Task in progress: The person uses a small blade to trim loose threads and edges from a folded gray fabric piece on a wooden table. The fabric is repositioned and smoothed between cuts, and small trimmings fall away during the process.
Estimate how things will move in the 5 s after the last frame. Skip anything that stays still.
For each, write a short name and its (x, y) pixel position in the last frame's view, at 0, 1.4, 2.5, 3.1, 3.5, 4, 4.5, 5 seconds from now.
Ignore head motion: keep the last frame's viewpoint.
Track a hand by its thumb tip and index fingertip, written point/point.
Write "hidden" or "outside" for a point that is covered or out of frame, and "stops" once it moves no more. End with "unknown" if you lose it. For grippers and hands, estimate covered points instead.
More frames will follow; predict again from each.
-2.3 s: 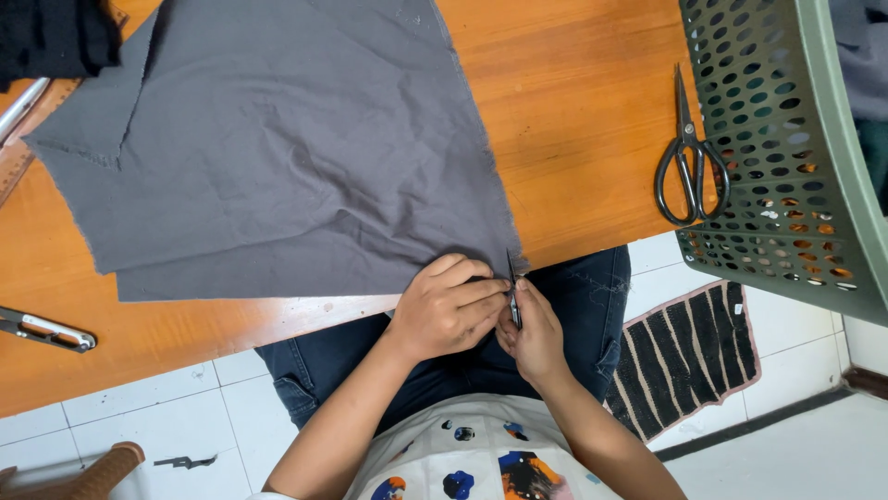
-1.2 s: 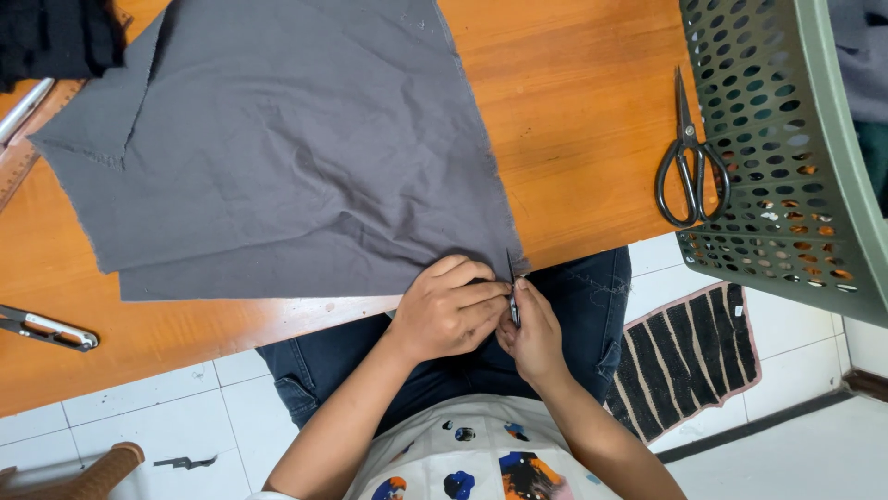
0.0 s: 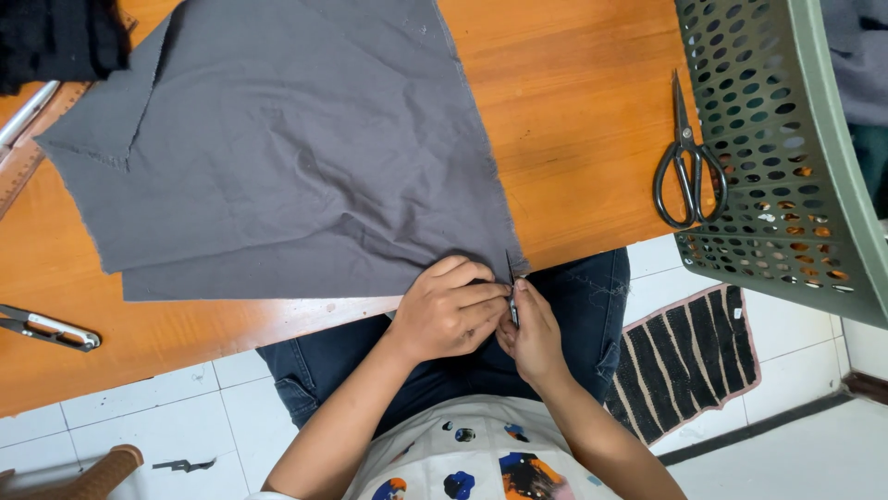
small dark thread snips: (512, 292) (511, 292) (512, 294) (513, 292) (513, 294) (527, 321) (566, 320) (549, 308)
left hand: (508, 302)/(514, 303) (509, 303)/(512, 309) (509, 303)/(511, 308) (507, 303)/(509, 310) (509, 303)/(507, 310) (495, 277)/(499, 262) (499, 273)/(492, 211) (503, 288)/(494, 215)
right hand: (520, 282)/(504, 308) (522, 281)/(506, 308) (518, 282)/(504, 308) (520, 280)/(501, 307) (520, 281)/(502, 308) (541, 312)/(515, 332) (524, 311)/(549, 320) (517, 285)/(537, 305)

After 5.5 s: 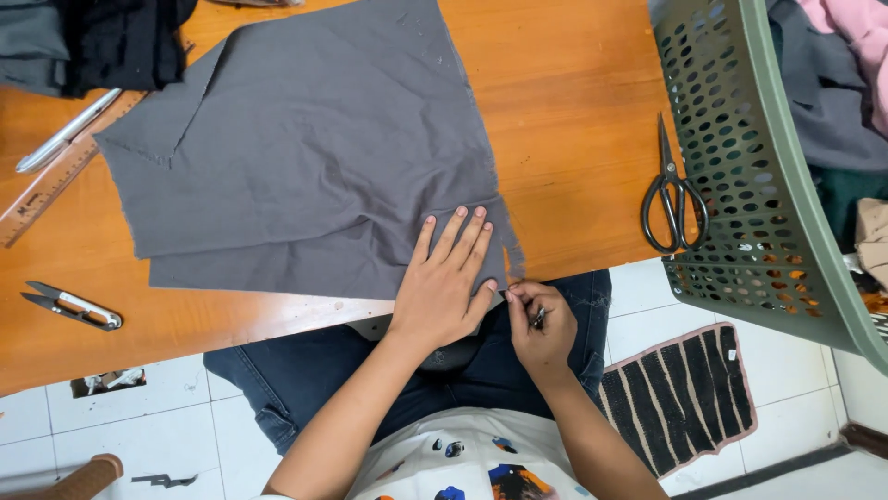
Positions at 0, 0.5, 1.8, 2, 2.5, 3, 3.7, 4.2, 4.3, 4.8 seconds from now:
gray fabric piece: (311, 157) (311, 157) (332, 167) (324, 170) (334, 170) (325, 169) (305, 185) (314, 181) (312, 182) (317, 194)
small dark thread snips: (538, 317) (544, 322) (553, 390) (569, 400) (609, 352) (705, 383) (743, 404) (701, 411) (692, 413) (521, 333)
long gray thread: hidden (499, 295) (457, 355) (464, 361) (447, 342) (520, 349) (611, 359) hidden hidden hidden
left hand: (491, 284)/(490, 224) (490, 278)/(491, 223) (470, 238)/(492, 210) (454, 231)/(467, 214) (279, 269)/(280, 221) (275, 270)/(271, 217) (430, 373)/(430, 357) (490, 296)/(499, 301) (490, 302)/(496, 305) (485, 328)/(457, 357)
right hand: (509, 287)/(525, 314) (507, 299)/(529, 323) (528, 387)/(558, 392) (544, 398)/(573, 401) (592, 358)/(609, 358) (654, 363)/(678, 386) (706, 377)/(718, 389) (731, 403)/(741, 413) (676, 381)/(667, 387) (527, 320)/(506, 359)

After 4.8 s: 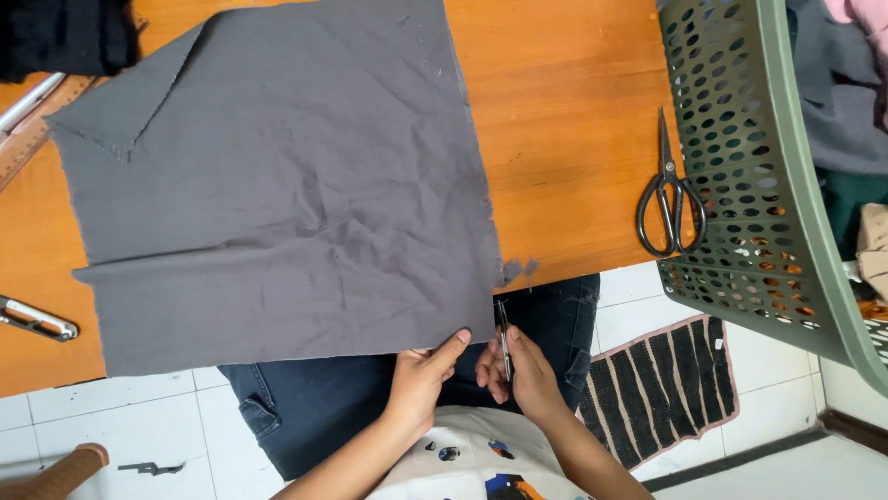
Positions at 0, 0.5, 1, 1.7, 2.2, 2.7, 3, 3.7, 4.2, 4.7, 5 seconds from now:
small dark thread snips: (504, 340) (525, 313) (531, 305) (530, 303) (533, 303) (526, 308) (528, 308) (550, 302) (535, 309) stops
left hand: (466, 335)/(436, 366) (468, 339)/(422, 372) (468, 338)/(433, 370) (467, 338)/(429, 369) (464, 337)/(458, 347) (468, 339)/(471, 330) (466, 338)/(470, 324) (465, 340)/(470, 329) (466, 343)/(471, 331) (466, 344)/(470, 338) (465, 344)/(468, 344)
right hand: (510, 328)/(488, 366) (518, 326)/(499, 338) (501, 309)/(497, 310) (501, 306)/(497, 310) (505, 305)/(500, 309) (502, 316)/(495, 315) (501, 313)/(496, 314) (528, 306)/(514, 306) (505, 311)/(503, 311) (511, 316)/(506, 320) (514, 314)/(509, 316)

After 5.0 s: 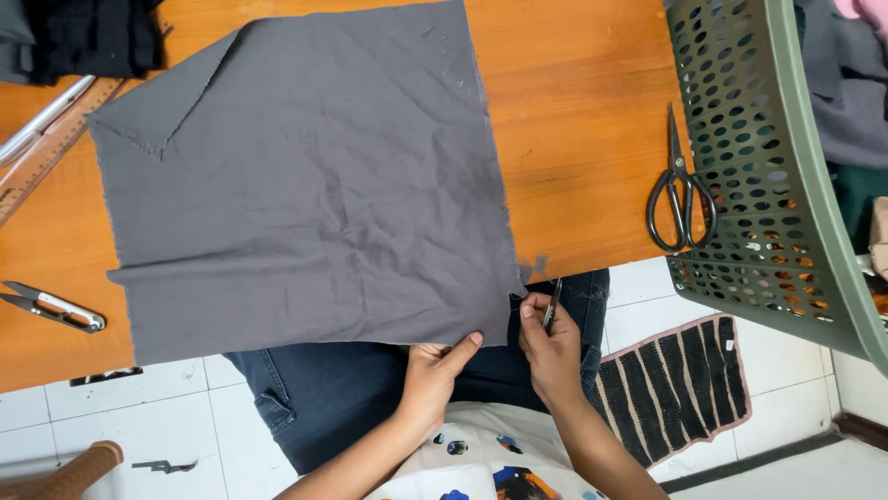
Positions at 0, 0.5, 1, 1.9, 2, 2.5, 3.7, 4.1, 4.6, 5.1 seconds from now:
small dark thread snips: (552, 306) (511, 354) (510, 346) (510, 342) (510, 341) (513, 334) stops
right hand: (527, 307)/(521, 310) (522, 340)/(498, 369) (517, 330)/(502, 377) (517, 330)/(503, 372) (515, 330)/(503, 372) (523, 322)/(504, 371) (516, 318)/(495, 364) stops

